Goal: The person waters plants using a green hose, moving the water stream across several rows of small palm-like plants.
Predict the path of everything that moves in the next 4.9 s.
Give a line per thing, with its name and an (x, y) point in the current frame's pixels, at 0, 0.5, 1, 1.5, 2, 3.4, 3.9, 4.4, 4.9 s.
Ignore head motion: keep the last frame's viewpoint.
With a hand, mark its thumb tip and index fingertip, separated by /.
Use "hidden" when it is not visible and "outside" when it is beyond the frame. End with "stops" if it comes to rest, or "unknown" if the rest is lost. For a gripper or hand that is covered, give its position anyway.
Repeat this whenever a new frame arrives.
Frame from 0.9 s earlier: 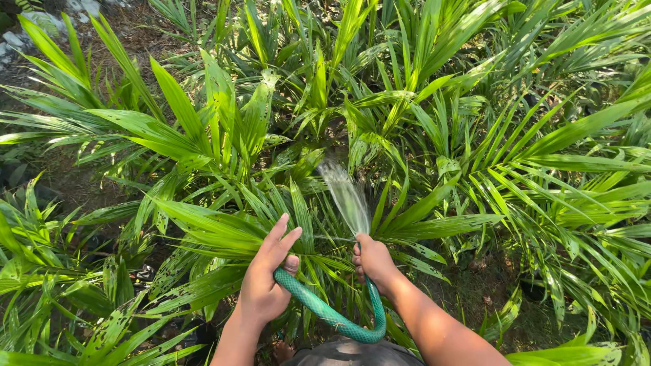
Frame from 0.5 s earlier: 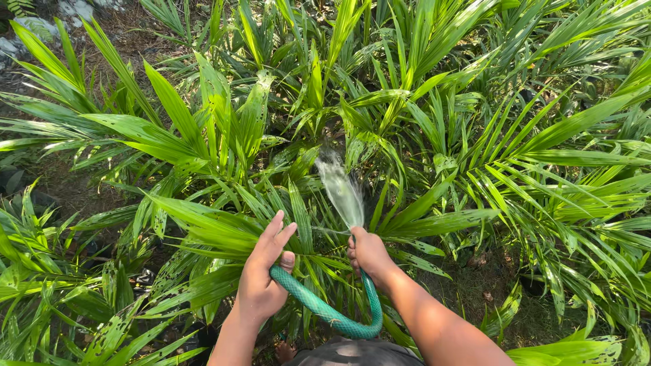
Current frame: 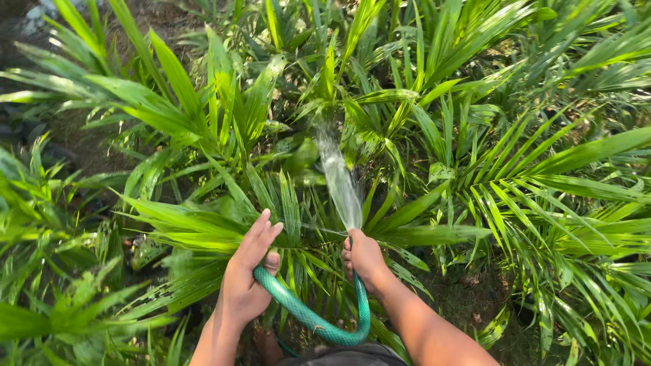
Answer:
green garden hose: (328, 330) (350, 333) (312, 353) outside (168, 315) (263, 219) (268, 221) (272, 217) (273, 216)
left hand: (273, 254)/(278, 225) (283, 275)/(287, 243) (217, 311)/(214, 278) (52, 318)/(46, 287) (69, 289)/(77, 246) (176, 185)/(187, 144) (200, 161)/(194, 134) (208, 165)/(206, 135) (207, 167)/(204, 135)
right hand: (350, 230)/(348, 245) (365, 226)/(364, 242) (343, 225)/(342, 241) (246, 206)/(243, 224) (233, 182)/(228, 200) (286, 130)/(284, 144) (290, 125)/(290, 139) (293, 128)/(293, 142) (294, 135)/(293, 148)

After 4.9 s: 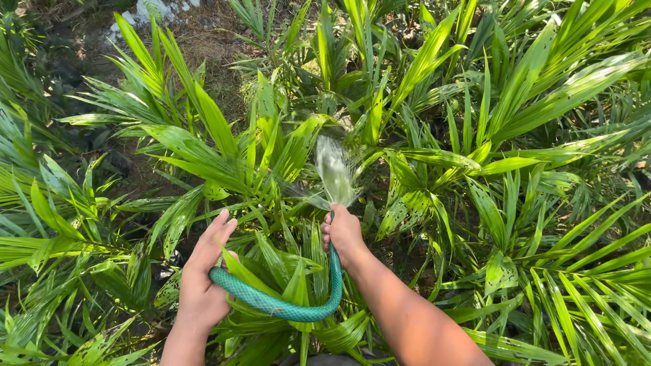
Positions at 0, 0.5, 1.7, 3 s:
green garden hose: (297, 313) (289, 313) (264, 309) (258, 308)
left hand: (233, 258)/(234, 222) (226, 256)/(224, 224) (195, 261)/(199, 219) (186, 253)/(182, 220)
right hand: (333, 204)/(330, 220) (330, 201)/(327, 216) (314, 203)/(309, 218) (310, 181)/(305, 199)

